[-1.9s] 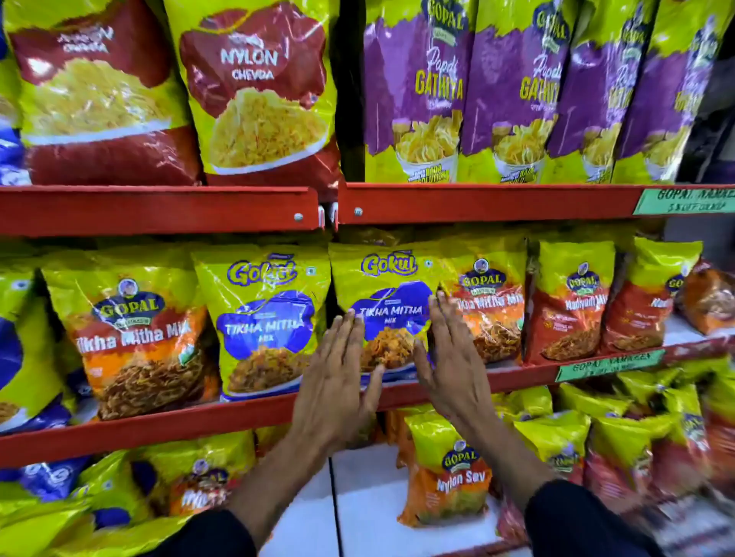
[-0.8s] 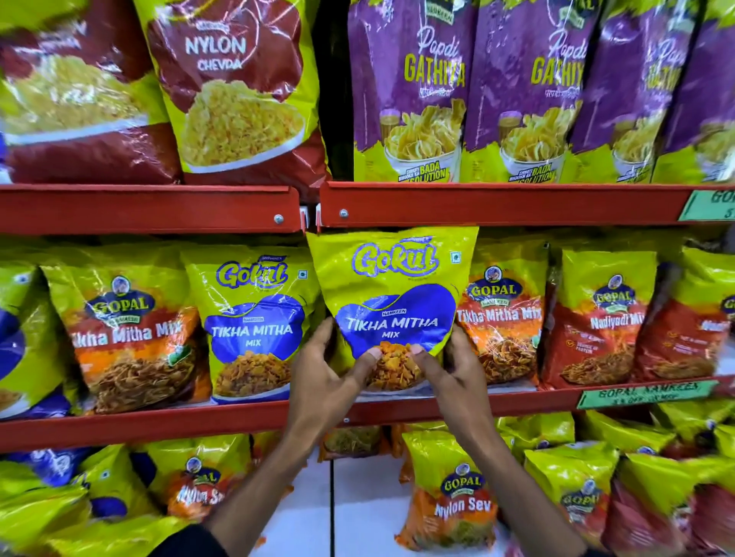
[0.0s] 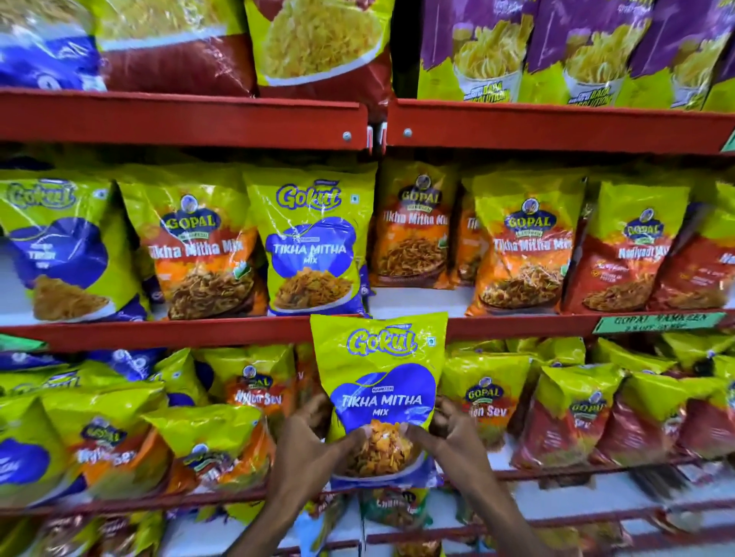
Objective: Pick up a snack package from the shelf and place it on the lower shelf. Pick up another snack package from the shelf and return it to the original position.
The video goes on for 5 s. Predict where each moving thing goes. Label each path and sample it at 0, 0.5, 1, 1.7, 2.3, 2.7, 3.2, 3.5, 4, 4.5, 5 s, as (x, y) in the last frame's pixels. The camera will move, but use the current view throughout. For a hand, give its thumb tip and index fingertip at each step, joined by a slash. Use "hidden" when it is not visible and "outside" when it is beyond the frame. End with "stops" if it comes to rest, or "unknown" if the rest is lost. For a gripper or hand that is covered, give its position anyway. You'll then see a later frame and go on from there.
green and blue Gokul Tikha Mitha Mix packet: (381, 399) (370, 445) (363, 419) (363, 405) stops
green and orange Gopal Tikha Mitha Mix packet: (193, 245) (193, 245) (193, 245) (193, 245) (193, 245) (192, 241) (191, 243) (179, 245) (157, 231) (360, 287) (443, 329)
left hand: (366, 440)/(351, 407) (367, 463)/(352, 451) (355, 421)/(343, 429) (351, 397)/(340, 364) (217, 313)/(191, 274) (184, 278)/(144, 261) (187, 279)/(169, 260) (180, 289)/(147, 262) (151, 286)/(111, 246) (323, 334)/(309, 307) (419, 362)/(399, 343)
right hand: (401, 433)/(411, 408) (386, 460)/(389, 453) (371, 414)/(377, 420) (392, 382)/(387, 360) (249, 308)/(252, 259) (206, 273)/(245, 243) (214, 275)/(226, 258) (207, 281)/(219, 253) (190, 281)/(219, 244) (398, 337)/(392, 286) (476, 384)/(455, 325)

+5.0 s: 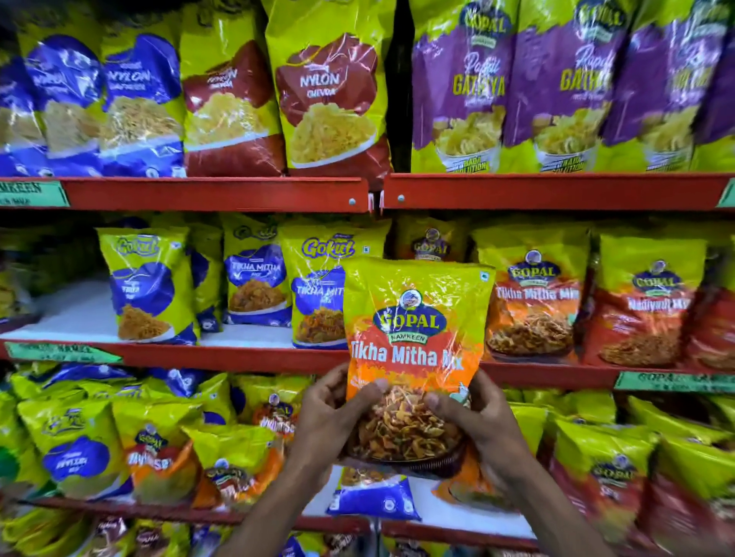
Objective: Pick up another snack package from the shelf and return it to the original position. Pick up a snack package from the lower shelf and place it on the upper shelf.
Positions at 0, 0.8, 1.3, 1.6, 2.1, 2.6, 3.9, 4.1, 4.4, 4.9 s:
green and blue Gokul Tikha Mitha Mix packet: (373, 482) (373, 482) (373, 482) (373, 482) (373, 482) (373, 482) (373, 482) (373, 482) (373, 482) (377, 456)
green and orange Gopal Tikha Mitha Mix packet: (411, 362) (410, 323) (432, 282) (430, 286) stops
left hand: (390, 389)/(380, 373) (402, 354)/(382, 332) (426, 300)/(415, 287) (424, 304)/(410, 293) (427, 310)/(408, 295) (418, 291)/(404, 282) (392, 385)/(380, 348) (373, 445)/(363, 406) (355, 464)/(331, 441) (366, 466)/(361, 461)
right hand: (426, 409)/(430, 361) (430, 355)/(435, 330) (446, 296)/(457, 282) (442, 305)/(457, 292) (444, 310)/(461, 295) (448, 299)/(463, 286) (434, 372)/(448, 330) (414, 432)/(412, 389) (398, 462)/(406, 433) (390, 465)/(389, 465)

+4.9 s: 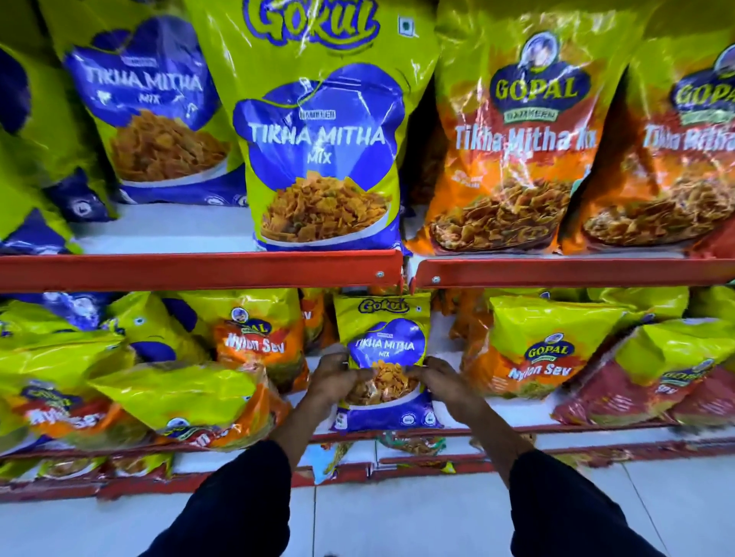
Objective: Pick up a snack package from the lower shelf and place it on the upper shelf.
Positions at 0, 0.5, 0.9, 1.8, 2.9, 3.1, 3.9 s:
green and blue Gokul Tikha Mitha Mix packet: (385, 361) (387, 388) (383, 389) (146, 241) (135, 136) (131, 137) (71, 128)
left hand: (376, 379)/(369, 373) (380, 434)/(365, 397) (385, 457)/(350, 430) (81, 325)/(49, 264) (77, 161)/(60, 153) (75, 164)/(60, 147) outside
right hand: (406, 376)/(403, 374) (419, 431)/(413, 401) (430, 446)/(425, 390) (148, 306)/(199, 243) (151, 170)/(153, 144) (138, 167)/(155, 146) (150, 23)/(161, 20)

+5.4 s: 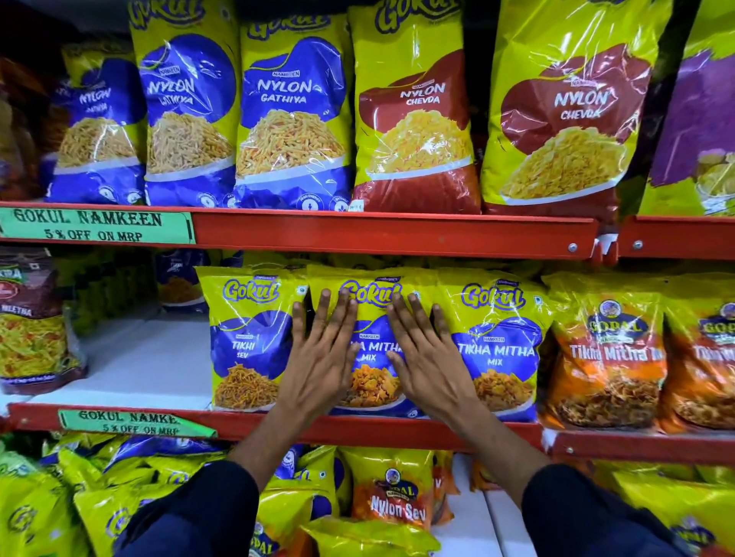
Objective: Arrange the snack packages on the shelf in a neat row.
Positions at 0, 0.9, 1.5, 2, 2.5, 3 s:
green and orange Gopal Tikha Mitha Mix packet: (606, 350) (606, 350) (599, 352) (597, 350) (595, 350) (591, 347)
left hand: (355, 346)/(350, 302) (507, 370)/(503, 320) (543, 286)/(528, 283) (564, 274)/(528, 284) (560, 281)/(541, 273) (619, 377)/(599, 334)
right hand: (391, 352)/(393, 307) (548, 372)/(569, 327) (600, 333)/(602, 294) (638, 303)/(633, 288) (676, 291)/(658, 279) (632, 372)/(636, 328)

